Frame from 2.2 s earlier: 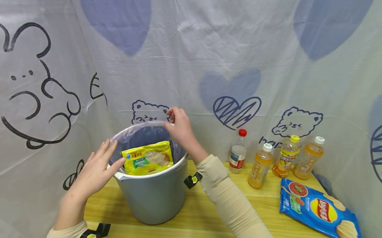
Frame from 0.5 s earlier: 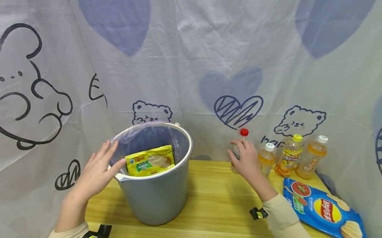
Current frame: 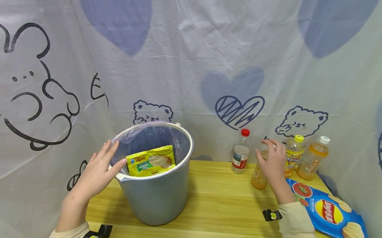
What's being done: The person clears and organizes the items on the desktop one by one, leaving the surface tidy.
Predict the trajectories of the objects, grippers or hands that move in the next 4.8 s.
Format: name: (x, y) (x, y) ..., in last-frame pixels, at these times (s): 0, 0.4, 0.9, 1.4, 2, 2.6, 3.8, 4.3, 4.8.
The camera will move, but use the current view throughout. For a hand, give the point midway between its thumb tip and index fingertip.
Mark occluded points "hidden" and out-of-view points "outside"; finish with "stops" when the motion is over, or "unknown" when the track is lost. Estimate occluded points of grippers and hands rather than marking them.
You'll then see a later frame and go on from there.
orange-label bottle with white cap: (259, 175) (259, 175) (262, 168) (257, 169) (249, 169) (245, 161) (234, 143) (217, 131) (211, 127)
right hand: (255, 144) (263, 146) (261, 148) (253, 151) (245, 154) (240, 150) (229, 131) (226, 125) (228, 122)

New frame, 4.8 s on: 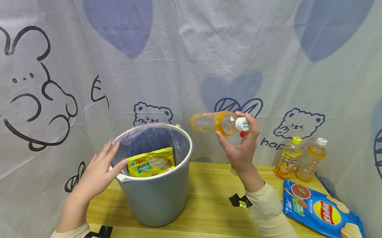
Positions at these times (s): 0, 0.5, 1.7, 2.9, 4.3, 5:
orange-label bottle with white cap: (216, 123) (201, 129) (174, 145) hidden hidden hidden
right hand: (228, 123) (221, 126) (191, 140) (206, 151) (235, 151) (241, 143)

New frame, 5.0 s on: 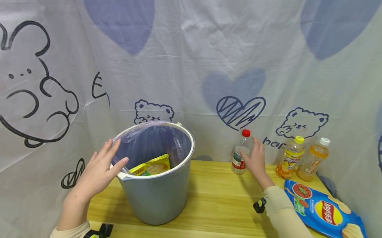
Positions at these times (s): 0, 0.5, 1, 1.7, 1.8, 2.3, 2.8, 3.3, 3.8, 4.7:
clear water bottle with red cap: (241, 153) (241, 153) (241, 153) (242, 155) (242, 156) (240, 157) (238, 151) (238, 145) (238, 137) (218, 123)
right hand: (242, 142) (241, 139) (240, 139) (240, 143) (240, 144) (238, 145) (235, 142) (233, 138) (230, 131) (215, 119)

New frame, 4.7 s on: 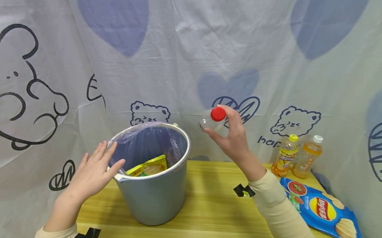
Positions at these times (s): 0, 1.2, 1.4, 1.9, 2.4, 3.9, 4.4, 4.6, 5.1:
clear water bottle with red cap: (211, 121) (186, 133) (183, 134) (176, 136) (157, 168) stops
right hand: (209, 118) (192, 130) (192, 133) (187, 135) (189, 136) (232, 149) (249, 152) (255, 152) (271, 146)

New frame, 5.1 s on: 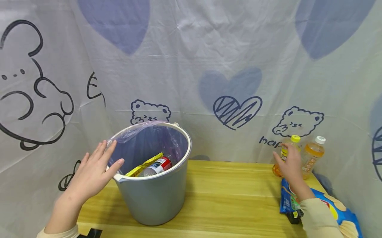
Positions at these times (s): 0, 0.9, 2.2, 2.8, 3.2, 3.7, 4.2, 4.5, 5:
iced tea bottle with yellow cap: (286, 155) (286, 158) (282, 159) (280, 160) (276, 162) (270, 160) (262, 160) (257, 159) (248, 156)
right hand: (273, 147) (285, 136) (281, 140) (279, 145) (271, 149) (262, 151) (254, 151) (250, 151) (244, 149)

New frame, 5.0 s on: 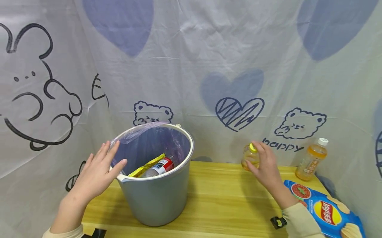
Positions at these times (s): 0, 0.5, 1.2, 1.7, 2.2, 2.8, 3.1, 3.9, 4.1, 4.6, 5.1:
iced tea bottle with yellow cap: (251, 157) (246, 151) (238, 139) (234, 133) (230, 126) (212, 127) (206, 130) (191, 134) (184, 132) (157, 159) (157, 159)
right hand: (246, 150) (244, 145) (243, 134) (244, 128) (245, 121) (231, 122) (225, 124) (210, 135) (203, 137) (195, 144) (204, 148)

